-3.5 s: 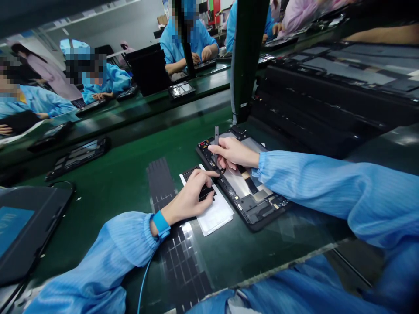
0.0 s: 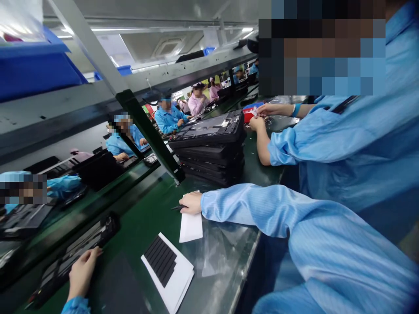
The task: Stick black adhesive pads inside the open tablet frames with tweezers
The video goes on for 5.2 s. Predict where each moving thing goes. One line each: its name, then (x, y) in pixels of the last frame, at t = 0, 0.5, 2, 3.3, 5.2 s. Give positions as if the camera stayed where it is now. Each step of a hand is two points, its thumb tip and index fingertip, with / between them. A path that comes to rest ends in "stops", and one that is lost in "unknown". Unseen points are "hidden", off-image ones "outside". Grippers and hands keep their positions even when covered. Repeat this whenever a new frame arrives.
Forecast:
black tweezers: (178, 208) (179, 206) (172, 241) (169, 243) (186, 194)
open black tablet frame: hidden (68, 258) outside stops
open black tablet frame: hidden hidden hidden (141, 197) (164, 165)
right hand: (180, 212)/(183, 206) (181, 211)/(184, 207) (167, 266)/(170, 258) (163, 270)/(170, 262) (176, 204)/(186, 203)

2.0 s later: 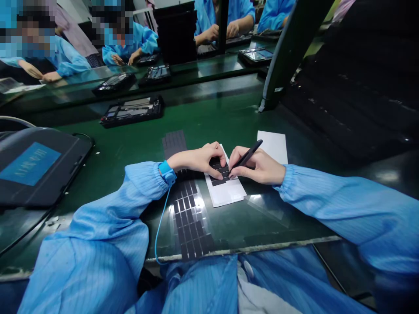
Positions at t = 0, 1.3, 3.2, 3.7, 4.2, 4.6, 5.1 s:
black tweezers: (246, 158) (243, 157) (315, 122) (299, 128) (383, 92) (346, 124) (327, 174)
open black tablet frame: hidden (255, 78) (259, 68) (253, 74) (270, 111) (303, 185) (288, 168)
left hand: (222, 180)/(223, 169) (224, 181)/(223, 169) (257, 78)/(252, 81) (239, 65)/(238, 71) unknown
right hand: (230, 173)/(233, 168) (226, 172)/(232, 171) (306, 124)/(293, 133) (284, 130)/(281, 138) (370, 94)/(340, 118) (300, 135)/(311, 142) (284, 172)/(301, 186)

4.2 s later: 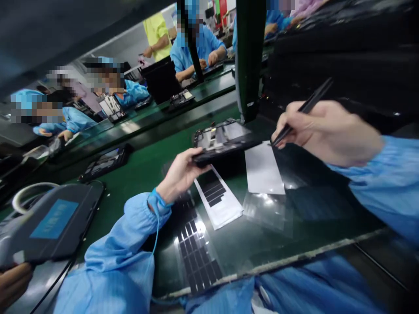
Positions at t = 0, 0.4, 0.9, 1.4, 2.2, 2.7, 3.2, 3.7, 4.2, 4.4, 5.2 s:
black tweezers: (301, 113) (290, 138) (301, 179) (295, 184) (212, 181) (193, 186) (196, 162) (256, 162) (257, 158) stops
open black tablet frame: (246, 130) (285, 193) (288, 192) stops
right hand: (287, 118)/(287, 132) (259, 153)/(276, 153) (266, 184)/(284, 195) (261, 187)/(276, 197) (197, 201)/(207, 198) (184, 202)/(188, 203) (185, 181)/(198, 179) (242, 171)/(253, 175) (246, 166)/(253, 172) (246, 166)/(252, 172) (246, 164)/(253, 168)

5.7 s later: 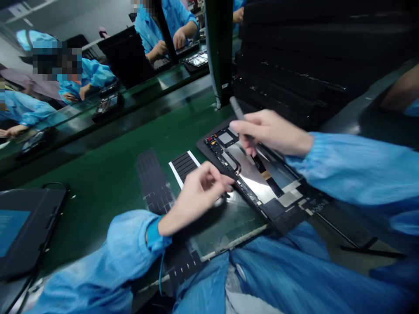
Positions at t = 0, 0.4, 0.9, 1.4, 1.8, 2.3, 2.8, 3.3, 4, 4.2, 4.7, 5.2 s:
black tweezers: (242, 122) (281, 136) (273, 137) (208, 132) (201, 140) stops
open black tablet frame: (261, 173) (261, 173) (252, 167) (158, 141) (113, 129) (101, 134) stops
left hand: (229, 184)/(222, 184) (211, 164)/(216, 169) (226, 148)/(220, 152) unknown
right hand: (232, 128)/(244, 140) (276, 140)/(286, 148) (263, 141)/(275, 150) (204, 134)/(211, 139) (202, 141)/(207, 144) (203, 143)/(209, 143) stops

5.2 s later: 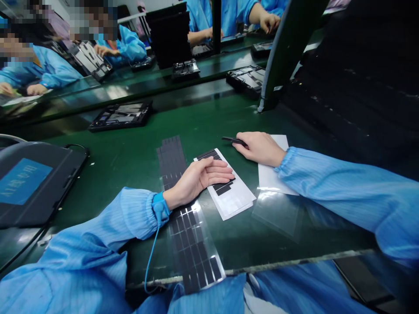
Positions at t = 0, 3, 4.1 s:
black tweezers: (234, 140) hidden (280, 145)
left hand: (214, 158)/(228, 166) (216, 198)/(229, 188) (233, 179)/(231, 176)

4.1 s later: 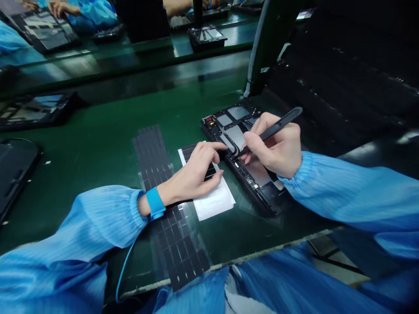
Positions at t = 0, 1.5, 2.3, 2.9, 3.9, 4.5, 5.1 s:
black tweezers: (268, 133) (182, 186) (230, 104) (230, 127) (229, 122) stops
left hand: (220, 171)/(217, 168) (166, 199)/(165, 189) (177, 178)/(167, 178) (221, 187)/(226, 183) (221, 193)/(232, 189) (228, 199)/(230, 191) (233, 200)/(235, 190)
right hand: (240, 136)/(253, 146) (166, 209)/(174, 205) (200, 123)/(213, 132) (218, 124)/(228, 134) (219, 119)/(229, 130) stops

